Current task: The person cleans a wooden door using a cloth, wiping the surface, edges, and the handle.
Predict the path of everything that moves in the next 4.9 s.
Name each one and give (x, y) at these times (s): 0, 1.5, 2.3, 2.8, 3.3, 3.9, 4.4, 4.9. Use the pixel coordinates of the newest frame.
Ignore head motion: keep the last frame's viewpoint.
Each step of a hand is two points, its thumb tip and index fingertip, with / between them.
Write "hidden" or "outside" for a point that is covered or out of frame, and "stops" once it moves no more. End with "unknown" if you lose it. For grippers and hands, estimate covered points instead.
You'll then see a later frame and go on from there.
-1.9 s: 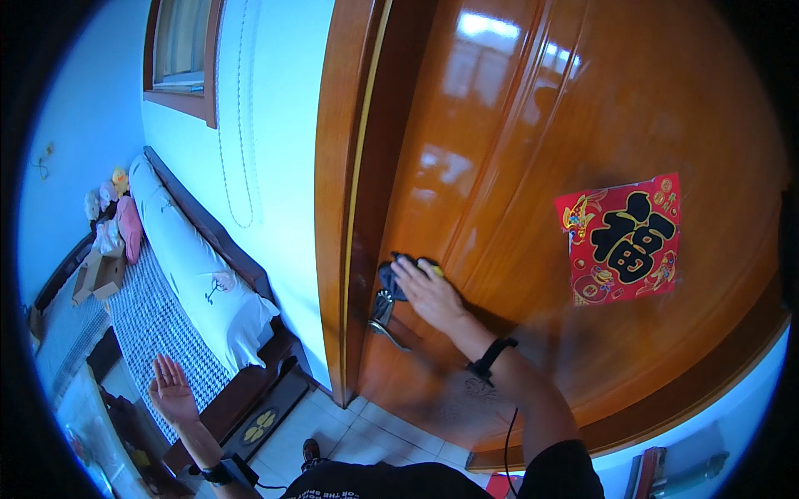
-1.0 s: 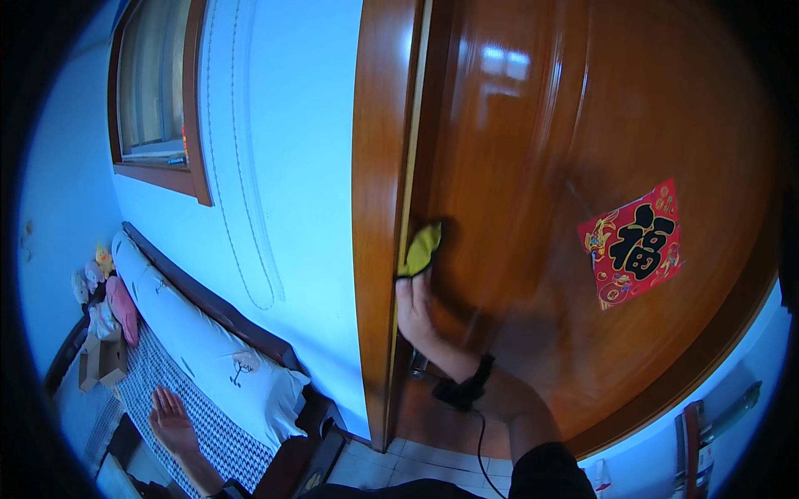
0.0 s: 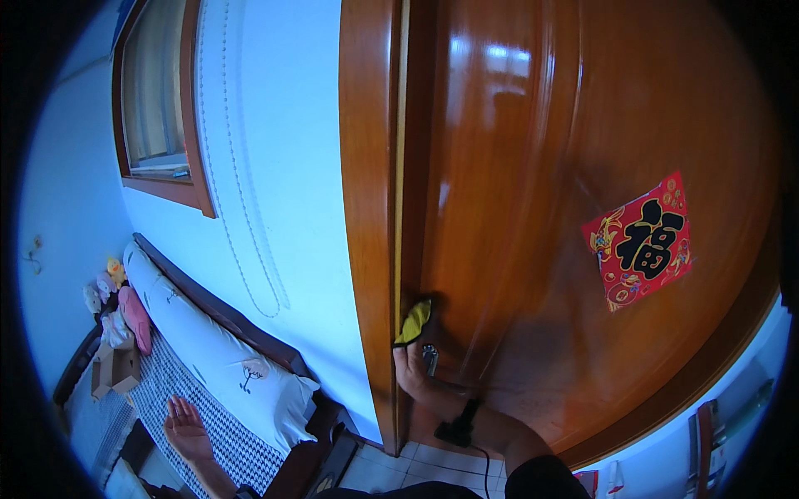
yellow and dark gray cloth: (415, 322) (389, 208) (388, 346) (451, 115) (424, 311) (463, 257) (383, 311) (384, 368)
left hand: (165, 415)/(168, 397) (123, 395)/(126, 384) (145, 401)/(148, 389) (144, 400)/(147, 388) (142, 371)/(149, 358) (129, 386)/(132, 374) (158, 377)/(166, 364) (154, 391)/(160, 379)
right hand: (395, 344)/(412, 316) (388, 239)/(380, 203) (395, 358)/(384, 342) (422, 155)/(438, 120) (408, 327)/(414, 305) (444, 289)/(447, 279) (372, 330)/(370, 307) (393, 383)/(380, 368)

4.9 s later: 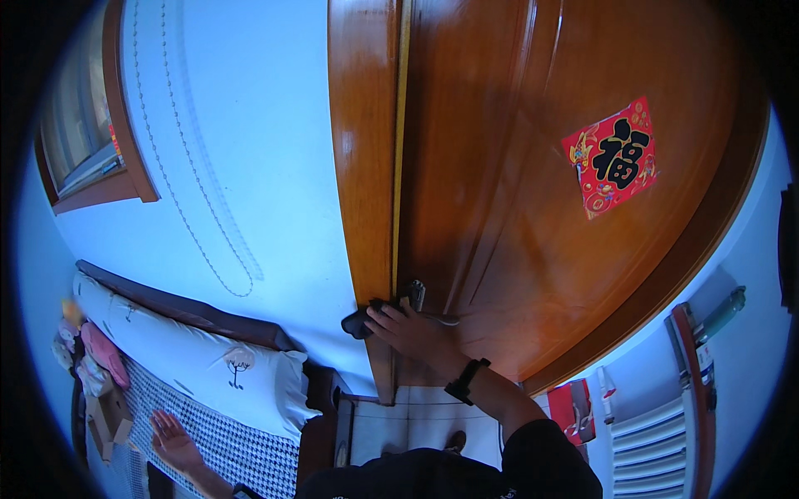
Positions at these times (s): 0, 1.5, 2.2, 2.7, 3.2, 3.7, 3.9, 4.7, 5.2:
yellow and dark gray cloth: (371, 318) (486, 70) (453, 300) (475, 163) (494, 175) (480, 250) (495, 278) (513, 235) (569, 245)
left hand: (151, 432)/(151, 415) (104, 465)/(91, 444) (158, 453)/(151, 432) (157, 442)/(153, 420) (170, 425)/(167, 400) (204, 432)/(197, 405) (209, 439)/(202, 413) (224, 428)/(215, 400) unknown
right hand: (383, 331)/(367, 319) (482, 90)/(473, 56) (458, 306)/(441, 297) (478, 187)/(460, 163) (501, 197)/(488, 175) (490, 268)/(476, 252) (498, 286)/(484, 272) (519, 253)/(508, 234) (572, 257)/(567, 242)

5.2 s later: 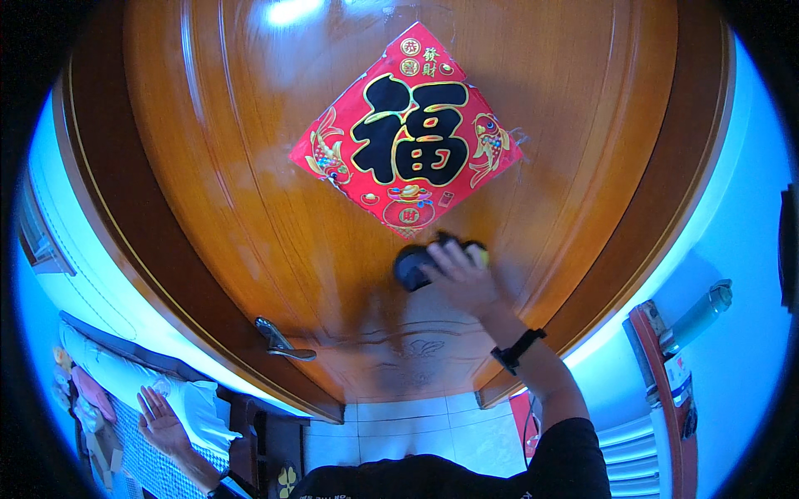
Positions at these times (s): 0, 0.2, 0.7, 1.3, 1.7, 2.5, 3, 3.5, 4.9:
yellow and dark gray cloth: (432, 262) (540, 192) (399, 285) (514, 187) (362, 256) (512, 225) (486, 238) (566, 206) (580, 181)
right hand: (441, 276)/(425, 260) (516, 210)/(526, 185) (406, 300)/(389, 284) (485, 201)/(506, 173) (365, 277)/(352, 255) (479, 232)/(502, 219) (464, 253)/(481, 230) (544, 222)/(564, 196) (556, 197)/(572, 179)

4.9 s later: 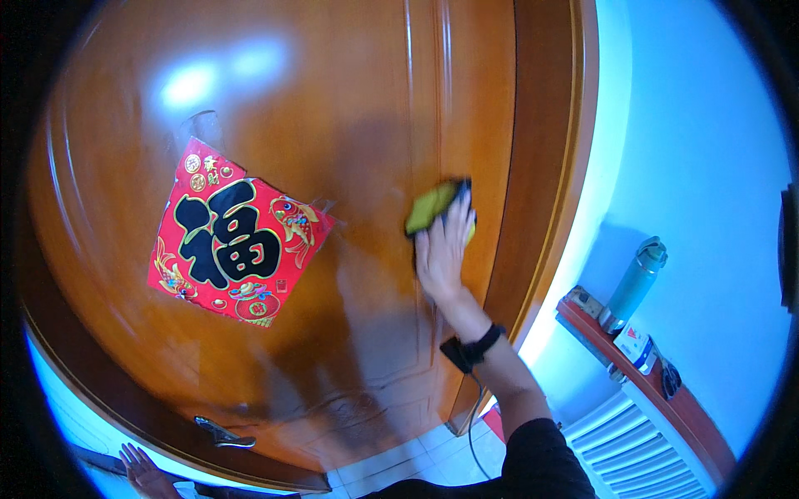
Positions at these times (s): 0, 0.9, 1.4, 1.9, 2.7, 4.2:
yellow and dark gray cloth: (439, 208) (393, 87) (475, 261) (493, 107) (568, 187) (532, 176)
left hand: (124, 466)/(119, 450) (128, 465)/(121, 444) (126, 458)/(120, 439) (134, 449)/(130, 431) (139, 455)/(133, 436) (154, 445)/(147, 426)
right hand: (418, 233)/(430, 209) (372, 111)/(385, 68) (457, 274)/(467, 255) (477, 131)/(489, 103) (546, 210)/(554, 185) (528, 198)/(526, 177)

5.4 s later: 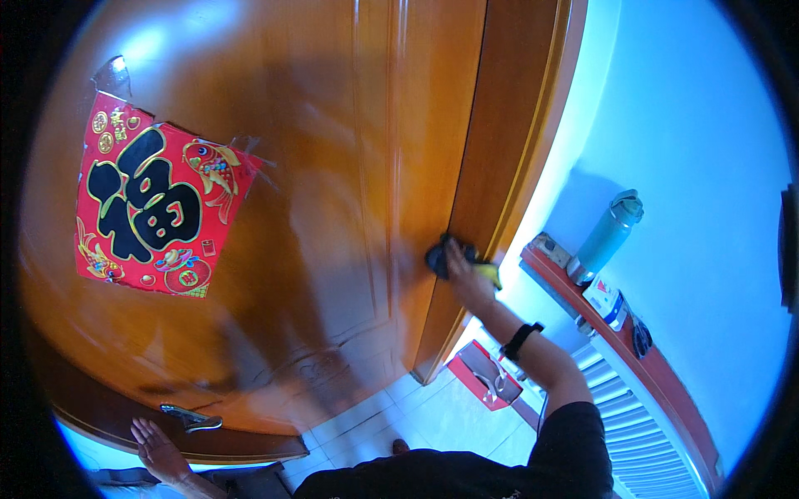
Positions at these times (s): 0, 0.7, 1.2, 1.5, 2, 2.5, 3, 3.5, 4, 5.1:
yellow and dark gray cloth: (457, 261) (510, 227) (493, 257) (506, 241) (484, 268) (491, 267) (484, 251) (462, 259) (430, 279) (376, 199)
left hand: (136, 441)/(132, 424) (126, 438)/(120, 418) (123, 426)/(119, 403) (127, 422)/(121, 401) (122, 419)/(118, 396) (121, 435)/(117, 414) (123, 432)/(119, 412) (126, 432)/(124, 415) (125, 431)/(122, 413) (115, 430)/(113, 411)
right hand: (459, 274)/(453, 257) (487, 238)/(489, 221) (471, 271)/(476, 250) (483, 253)/(486, 236) (463, 282)/(469, 262) (467, 280)/(470, 260) (464, 276)/(468, 256) (460, 274)/(455, 252) (441, 287)/(437, 275) (350, 211)/(362, 191)

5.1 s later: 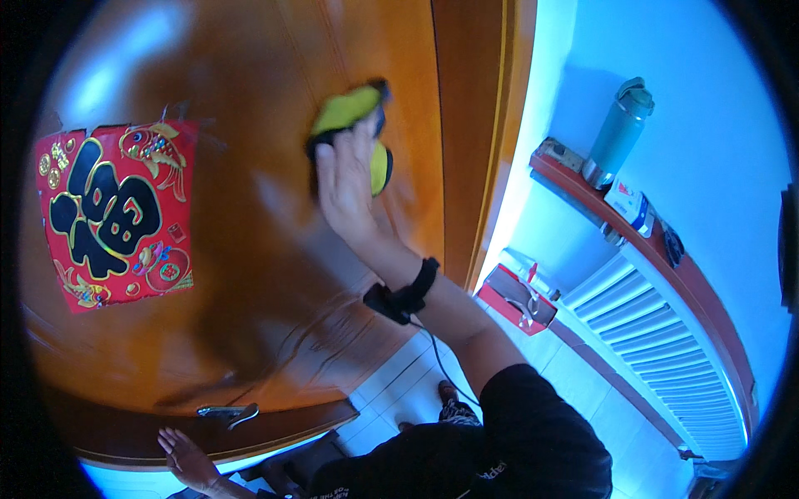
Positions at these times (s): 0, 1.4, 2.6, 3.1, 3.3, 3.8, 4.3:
yellow and dark gray cloth: (351, 131) (381, 286) (348, 247) (336, 306) (297, 255) (325, 321) (221, 326)
left hand: (163, 452)/(158, 433) (174, 493)/(167, 473) outside/(170, 487) outside unknown
right hand: (325, 152)/(335, 127) (381, 266)/(396, 264) (324, 251)/(341, 234) (344, 320)/(323, 320) (312, 263)/(283, 263) (342, 322)/(322, 328) (241, 331)/(219, 330)

